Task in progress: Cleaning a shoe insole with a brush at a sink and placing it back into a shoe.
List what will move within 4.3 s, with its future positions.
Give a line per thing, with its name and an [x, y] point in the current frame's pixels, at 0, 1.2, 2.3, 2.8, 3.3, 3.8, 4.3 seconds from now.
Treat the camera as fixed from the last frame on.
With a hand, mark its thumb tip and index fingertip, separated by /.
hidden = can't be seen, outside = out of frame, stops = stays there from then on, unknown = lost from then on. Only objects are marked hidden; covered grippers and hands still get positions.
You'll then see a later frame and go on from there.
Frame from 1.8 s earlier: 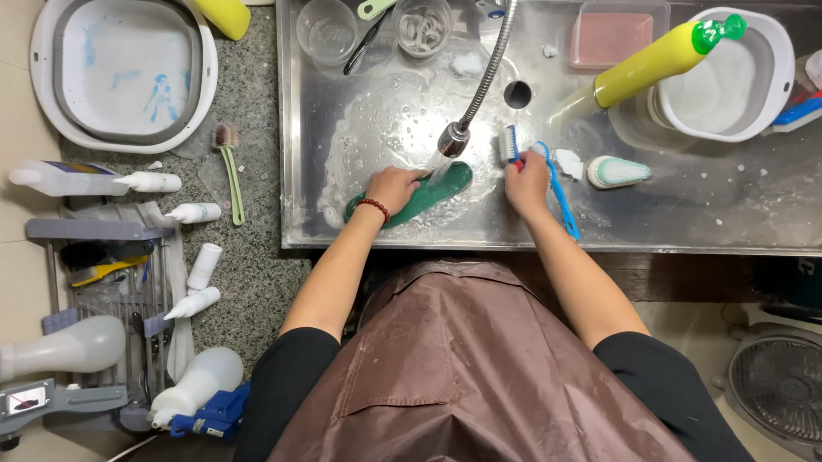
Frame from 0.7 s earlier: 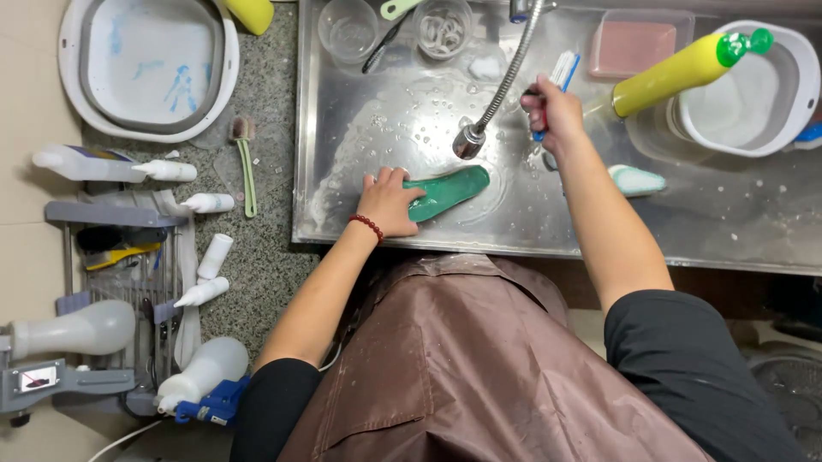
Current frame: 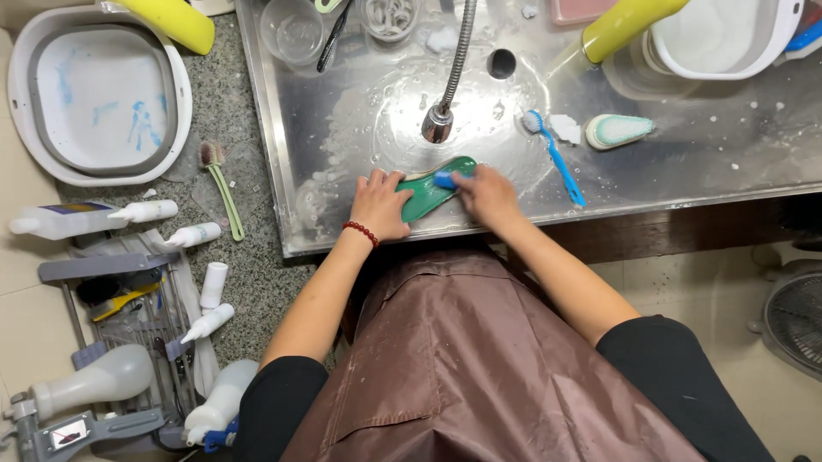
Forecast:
blue and red scrub brush: [459, 184] [484, 178] [452, 174] [478, 165] [470, 169] [455, 176] [435, 186]
left hand: [404, 229]/[411, 197] [405, 236]/[423, 194] [418, 223]/[426, 192] [410, 213]/[421, 193] stops
right hand: [458, 193]/[449, 178] [482, 185]/[487, 163] [461, 179]/[451, 166] [481, 176]/[461, 167] [477, 169]/[459, 165] [470, 177]/[454, 169] [453, 188]/[440, 177]

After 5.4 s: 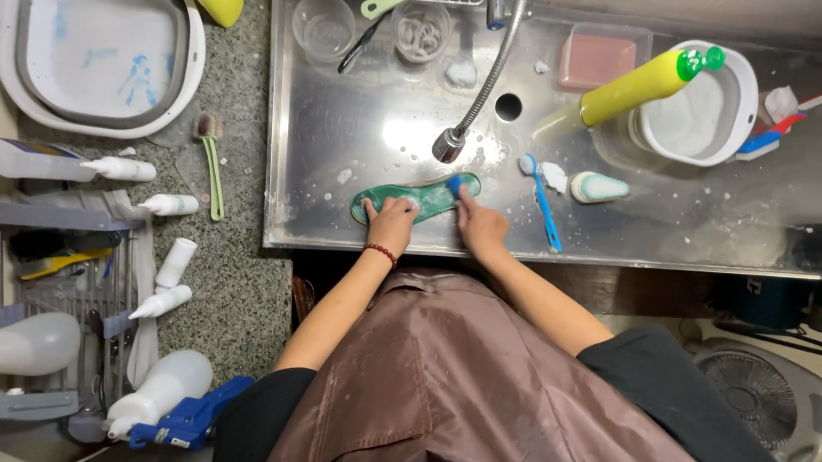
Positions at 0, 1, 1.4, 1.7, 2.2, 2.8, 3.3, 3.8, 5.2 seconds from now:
blue and red scrub brush: [460, 196] [451, 190] [472, 183] [464, 186] [435, 190] [465, 183] [429, 209] [494, 189] [431, 205]
right hand: [462, 197]/[464, 182] [463, 194]/[450, 182] [476, 197]/[461, 187] [474, 195]/[456, 187] [443, 198]/[428, 187] [465, 186]/[456, 175] [451, 209]/[437, 197] [491, 198]/[486, 185] [441, 209]/[435, 194]

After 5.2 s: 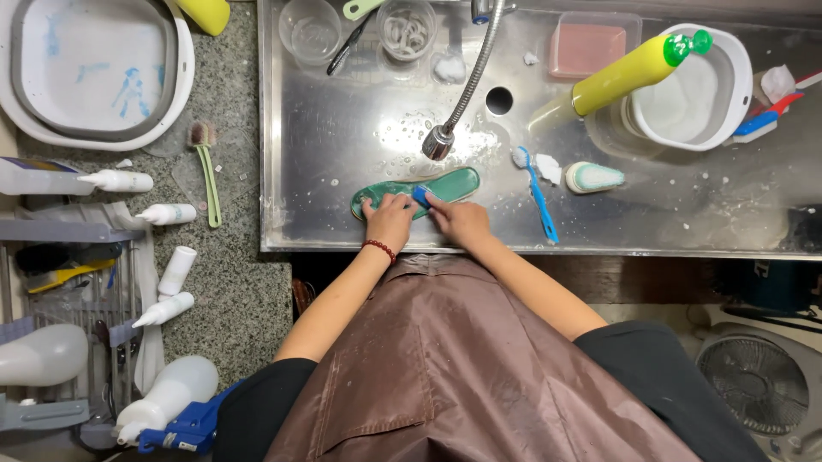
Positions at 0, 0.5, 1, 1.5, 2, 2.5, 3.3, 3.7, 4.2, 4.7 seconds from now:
blue and red scrub brush: [429, 203] [441, 198] [439, 200] [437, 199] [443, 185] [461, 168] [513, 104] [497, 15] [493, 176] [526, 186]
chrome faucet lever: [509, 9] [509, 9] [509, 9] [509, 9] [509, 9] [509, 9] [509, 9] [500, 48] [512, 25] hidden
left hand: [405, 217]/[415, 210] [405, 218]/[414, 208] [405, 214]/[417, 207] [406, 212]/[414, 209] [402, 215]/[414, 208] [400, 220]/[414, 208] [403, 219]/[411, 208] [401, 214]/[405, 195] [401, 226]/[381, 184] [415, 220]/[394, 184]
right hand: [440, 206]/[433, 191] [459, 203]/[454, 187] [451, 198]/[447, 185] [450, 194]/[445, 183] [453, 187]/[449, 176] [465, 175]/[463, 164] [496, 103]/[507, 112] [479, 15]/[479, 24] [482, 179]/[496, 165] [426, 188]/[424, 182]

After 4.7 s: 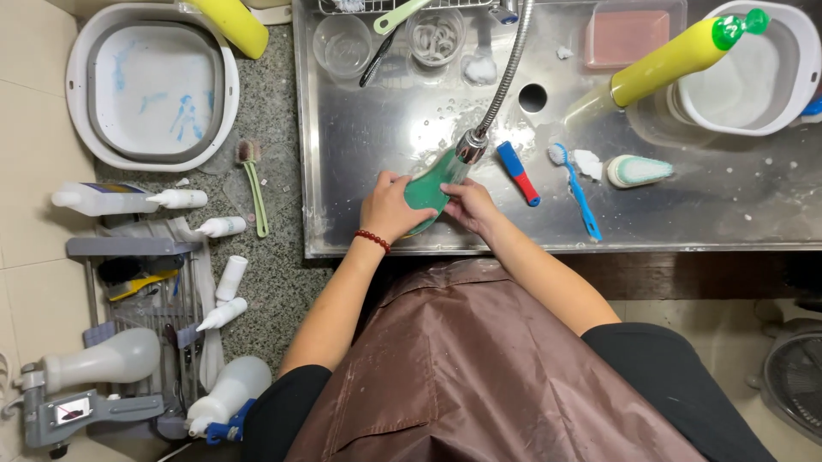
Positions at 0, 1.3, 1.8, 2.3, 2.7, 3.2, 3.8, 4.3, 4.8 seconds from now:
green and cream shoe insole: [428, 190] [399, 203] [390, 211] [428, 192] [475, 185] [491, 189] [504, 192] [484, 192] [436, 187]
left hand: [432, 215]/[411, 180] [379, 192]/[382, 179] [362, 197]/[363, 187] [379, 186]/[371, 167] [426, 185]/[419, 167] [436, 173]/[434, 162] [451, 171]/[448, 168] [424, 160]/[424, 159] [376, 158]/[382, 154]
right hand: [445, 185]/[444, 179] [451, 195]/[454, 187] [446, 206]/[437, 183] [488, 175]/[477, 169] [543, 176]/[532, 168] [551, 198]/[554, 174] [565, 203]/[564, 186] [542, 206]/[545, 188] [480, 198]/[483, 183]

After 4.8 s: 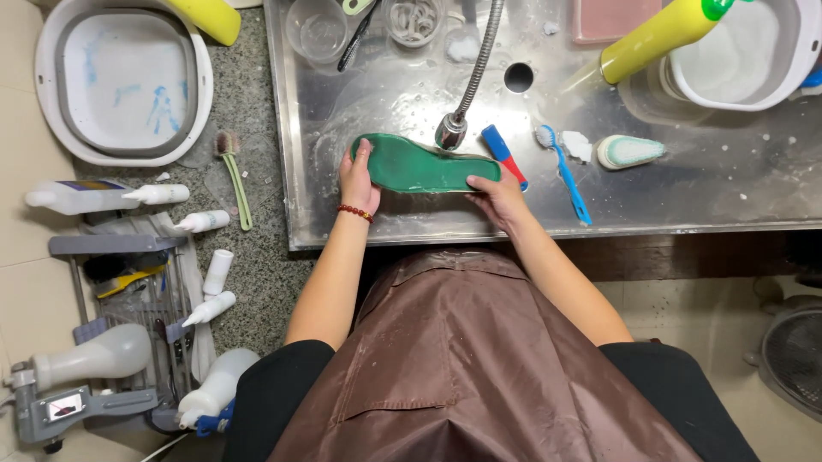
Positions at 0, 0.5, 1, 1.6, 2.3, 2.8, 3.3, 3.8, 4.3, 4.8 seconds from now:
green and cream shoe insole: [425, 168] [381, 163] [388, 161] [452, 158] [485, 161] [479, 174] [432, 143] [424, 158] stops
blue and red scrub brush: [505, 157] [505, 157] [505, 157] [505, 157] [505, 157] [505, 157] [505, 157] [505, 157] [505, 157] [470, 161]
left hand: [361, 141]/[367, 136] [308, 144]/[318, 139] [312, 148]/[323, 141] [403, 160]/[397, 141] [411, 136]/[426, 149] [421, 128]/[431, 135] [441, 162]/[437, 143] [422, 181]/[414, 156] [418, 185]/[404, 165] [411, 207]/[402, 169]
right hand: [471, 177]/[474, 162] [440, 156]/[434, 150] [458, 143]/[447, 150] [525, 144]/[512, 148] [559, 157]/[548, 148] [529, 217]/[519, 201] [460, 192]/[467, 163] [493, 36]/[518, 3] outside [481, 185]/[480, 159]

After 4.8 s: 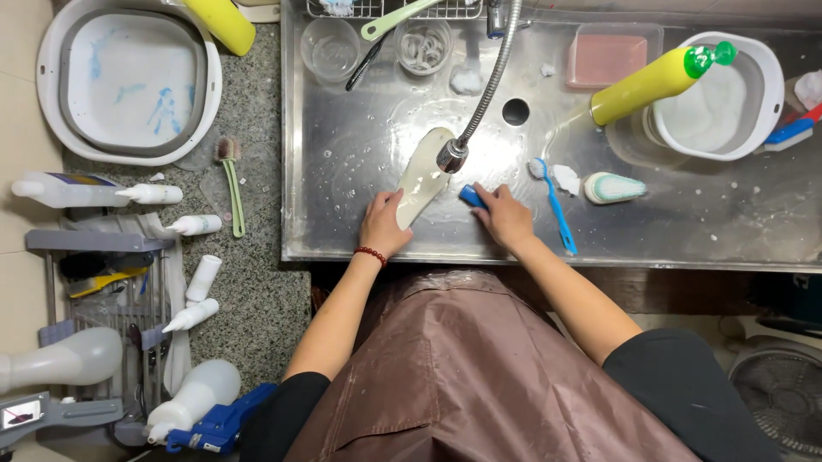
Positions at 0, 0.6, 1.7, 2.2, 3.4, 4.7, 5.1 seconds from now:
green and cream shoe insole: [423, 177] [431, 204] [432, 206] [434, 205] [434, 202] stops
blue and red scrub brush: [480, 203] [443, 212] [443, 207] [435, 225] [467, 208] [439, 193] [430, 212]
left hand: [407, 229]/[401, 191] [407, 247]/[414, 216] [407, 248]/[414, 218] [407, 247]/[414, 217] [409, 246]/[414, 220] [402, 231]/[407, 218] [408, 236]/[406, 218]
right hand: [476, 211]/[477, 187] [453, 210]/[452, 190] [456, 207]/[450, 187] [448, 229]/[440, 209] [480, 202]/[478, 186] [458, 190]/[460, 180] [469, 203]/[470, 187]

